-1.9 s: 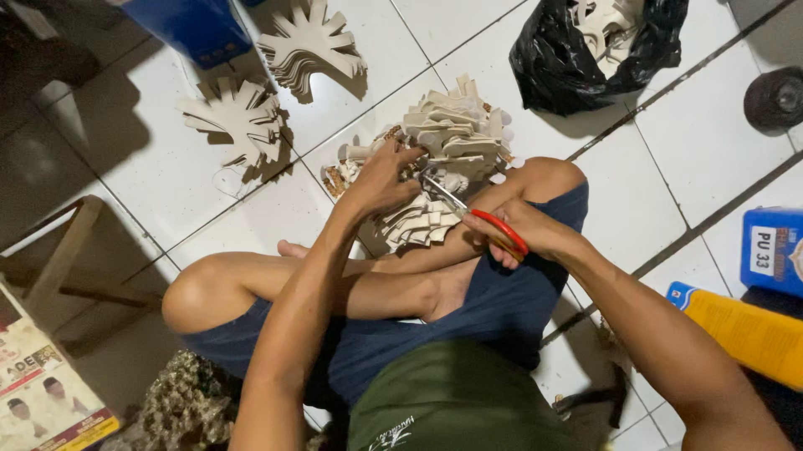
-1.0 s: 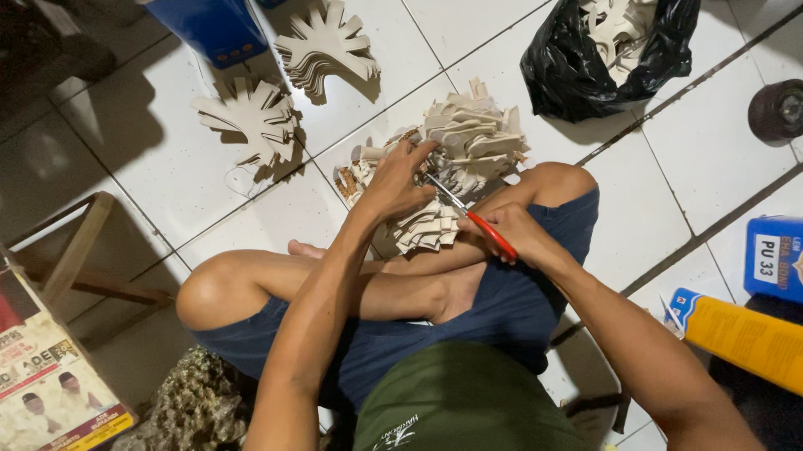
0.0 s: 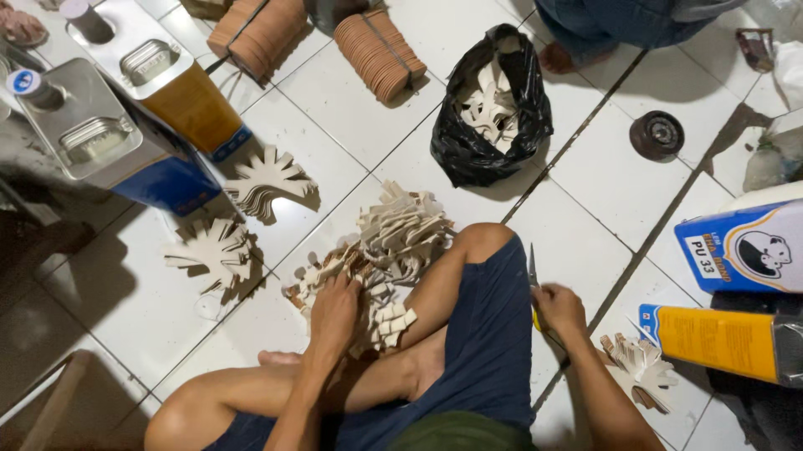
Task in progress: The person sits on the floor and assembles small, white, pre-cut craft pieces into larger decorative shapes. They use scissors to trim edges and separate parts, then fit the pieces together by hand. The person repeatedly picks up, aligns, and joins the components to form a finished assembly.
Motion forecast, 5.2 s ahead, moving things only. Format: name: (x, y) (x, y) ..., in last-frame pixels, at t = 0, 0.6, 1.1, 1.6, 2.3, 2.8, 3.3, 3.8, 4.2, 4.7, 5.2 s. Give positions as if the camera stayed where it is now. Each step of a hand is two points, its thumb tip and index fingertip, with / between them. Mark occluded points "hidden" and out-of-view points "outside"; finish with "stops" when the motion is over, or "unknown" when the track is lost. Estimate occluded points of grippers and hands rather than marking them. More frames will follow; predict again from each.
scissors with red and yellow handles: (533, 288) (531, 307) (531, 307) (531, 307) hidden hidden (521, 259) (394, 312) (394, 312) (398, 315) (557, 255)
tangled bundle of cream cut pieces: (405, 229) (405, 208) (384, 180) stops
large stack of cream braided strap pieces: (358, 301) (358, 302) (350, 292) (344, 273) (332, 263) (339, 259) (310, 250) (306, 258) (314, 259) (318, 261) (310, 261)
left hand: (354, 296)/(353, 286) (356, 301)/(350, 299) (343, 296)/(339, 297) (308, 284)/(318, 276) (358, 283)/(347, 279) (355, 260)/(366, 263) (337, 269)/(346, 261) (330, 287)/(340, 278) (337, 292)/(342, 279) (341, 293)/(348, 282) (334, 292)/(341, 286)
right hand: (530, 281)/(539, 279) (393, 253)/(380, 235) (416, 234)/(417, 214) (383, 269)/(376, 243) (520, 259)/(524, 248) (520, 298)/(530, 291) (515, 268)/(512, 278) (415, 311)/(402, 344) (410, 308)/(399, 348) (408, 318)/(405, 344) (557, 250)/(552, 252)

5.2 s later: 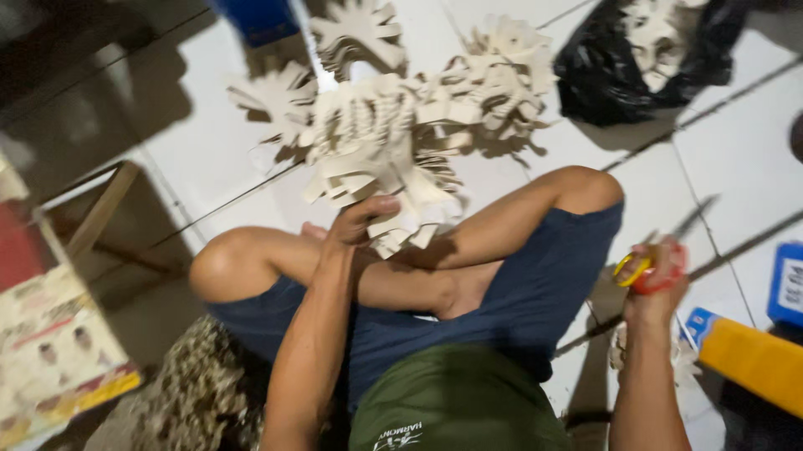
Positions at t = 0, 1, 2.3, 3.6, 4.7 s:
scissors with red and yellow handles: (665, 247) (580, 292) hidden hidden hidden
tangled bundle of cream cut pieces: (499, 78) (488, 29) (381, 84) stops
large stack of cream braided strap pieces: (376, 157) (371, 140) (360, 148) (340, 147) (333, 148)
small stack of cream braided strap pieces: hidden hidden (398, 121) (383, 147) (376, 162)
left hand: (392, 199)/(401, 195) (387, 179)/(397, 178) (388, 173)/(414, 161) (368, 172)/(394, 142) (369, 171)/(394, 149)
right hand: (666, 240)/(656, 240) (464, 65)/outside (404, 150)/(400, 138) (381, 185)/(379, 152) (387, 198)/(377, 153)

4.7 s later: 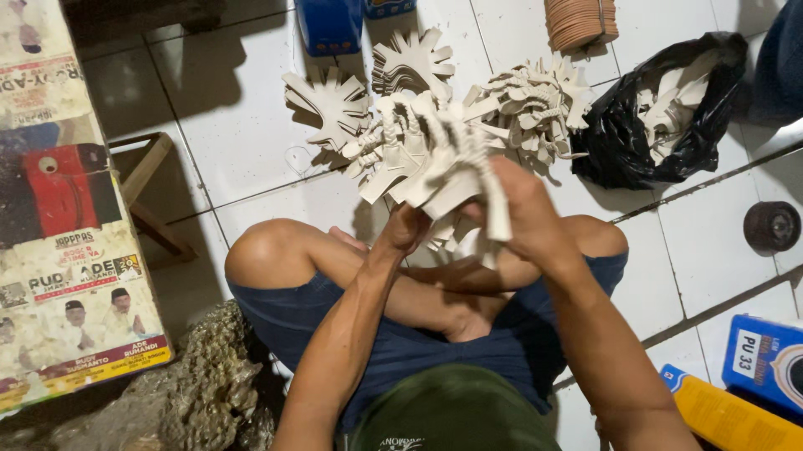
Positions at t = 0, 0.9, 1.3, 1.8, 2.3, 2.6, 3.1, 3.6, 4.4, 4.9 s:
large stack of cream braided strap pieces: (395, 157) (420, 164) (419, 161) (403, 152) (412, 152) (404, 164) (406, 156) (401, 160) (414, 163) (420, 160)
small stack of cream braided strap pieces: (462, 173) (537, 127) (607, 145) (524, 150) (499, 180) (446, 183) (502, 151) (459, 166) (508, 148) (558, 154)
left hand: (427, 183)/(450, 168) (437, 188)/(450, 194) (439, 189)/(448, 198) (430, 178)/(442, 185) (454, 194)/(471, 183) (444, 196)/(450, 181) (439, 185)/(446, 178) (446, 189)/(463, 185) (441, 187)/(449, 193) (443, 182)/(455, 184)
right hand: (466, 208)/(464, 165) (554, 161)/(533, 154) (540, 161)/(568, 137) (508, 181)/(539, 143) (501, 229)/(513, 143) (446, 191)/(457, 152) (520, 137)/(525, 106) (454, 174)/(469, 121) (496, 175)/(512, 111) (570, 164)/(564, 131)

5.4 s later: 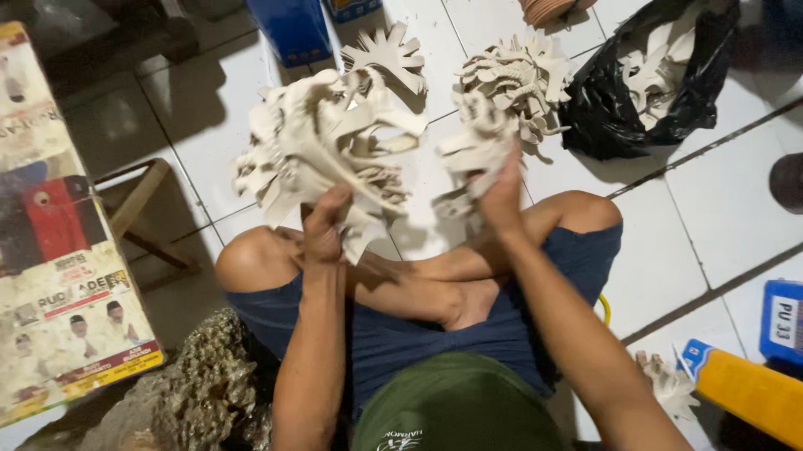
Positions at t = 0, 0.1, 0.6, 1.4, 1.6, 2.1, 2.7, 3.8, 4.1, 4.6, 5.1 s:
large stack of cream braided strap pieces: (324, 148) (321, 161) (373, 176) (400, 195) (390, 196) (389, 199) (386, 194) (388, 194) (372, 199) (385, 186) (386, 194)
small stack of cream braided strap pieces: (477, 153) (436, 180) (490, 179) stops
single cream braided strap piece: hidden hidden hidden (475, 163) (487, 171) (506, 176) (537, 164) (599, 138) (628, 133) (538, 199) (496, 187)
left hand: (339, 196)/(353, 184) (331, 209)/(346, 199) (382, 212)/(391, 207) (401, 235)/(412, 221) (395, 233)/(406, 211) (399, 239)/(411, 211) (395, 230)/(416, 218) (396, 226)/(420, 226) (375, 222)/(401, 223) (397, 215)/(412, 215) (398, 229)/(408, 217)
right hand: (472, 164)/(495, 127) (450, 187)/(458, 140) (510, 175)/(498, 168) (484, 187)/(483, 156) (493, 176)/(494, 147) (515, 173)/(516, 154) (566, 155)/(576, 142) (631, 142)/(648, 124) (656, 132)/(678, 120) (553, 198)/(561, 177) (507, 185)/(512, 168)

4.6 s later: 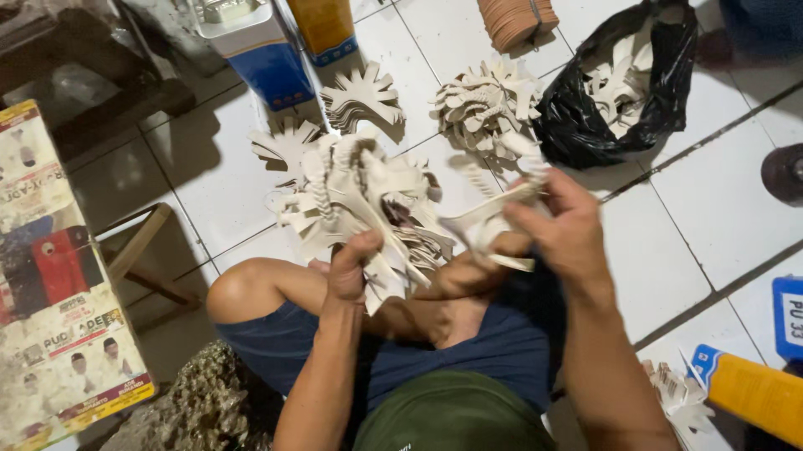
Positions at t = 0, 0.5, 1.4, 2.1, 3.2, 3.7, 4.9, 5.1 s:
large stack of cream braided strap pieces: (358, 210) (360, 219) (388, 224) (372, 207) (392, 231) (390, 233) (365, 228) (363, 218)
single cream braided strap piece: (496, 213) (453, 204) (454, 202) (491, 227) (457, 263) (416, 258) (566, 239) (554, 259)
left hand: (371, 237)/(387, 236) (373, 250)/(382, 239) (401, 255)/(414, 248) (399, 231)/(399, 218) (422, 253)/(426, 234) (419, 254)/(427, 241) (396, 236)/(405, 229) (391, 230)/(403, 222)
right hand: (509, 210)/(514, 190) (462, 202)/(466, 185) (454, 212)/(454, 193) (506, 214)/(503, 195) (477, 253)/(470, 224) (428, 245)/(428, 215) (570, 249)/(581, 230) (552, 286)/(555, 251)

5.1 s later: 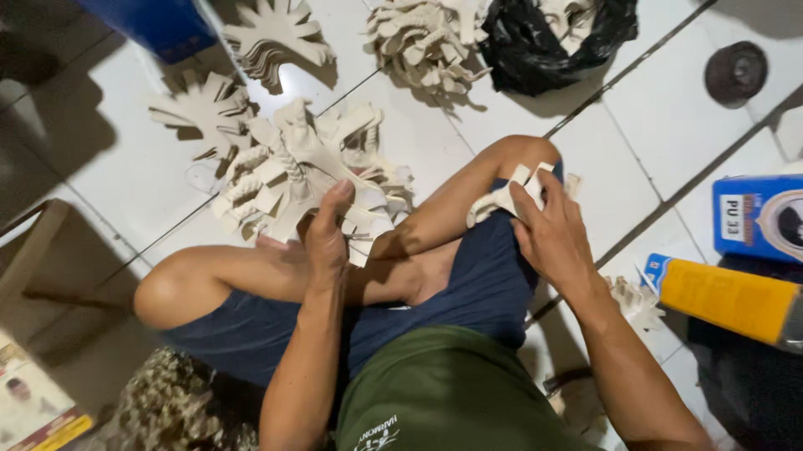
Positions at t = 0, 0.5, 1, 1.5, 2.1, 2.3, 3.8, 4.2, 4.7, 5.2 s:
large stack of cream braided strap pieces: (304, 178) (223, 169) (323, 178) (376, 166) (393, 179) (375, 200) (341, 186) (320, 174) (316, 178) (309, 170)
thin grey tie string: hidden hidden hidden hidden (434, 206) (428, 222) (586, 148) stops
left hand: (338, 187)/(351, 176) (266, 187)/(286, 161) (377, 200)/(394, 196) (414, 221)/(396, 168) (346, 209)/(356, 195) (341, 214)/(364, 195) (351, 186)/(375, 168) (335, 175)/(356, 154) (328, 170)/(347, 151) (338, 162)/(338, 144)
right hand: (517, 222)/(517, 185) (504, 231)/(526, 193) (462, 232)/(486, 192) (385, 200)/(378, 170) (417, 187)/(380, 192) (403, 199)/(377, 211) (455, 185)/(446, 158) (335, 178)/(335, 152) (334, 179)/(335, 143) (329, 168)/(334, 146)

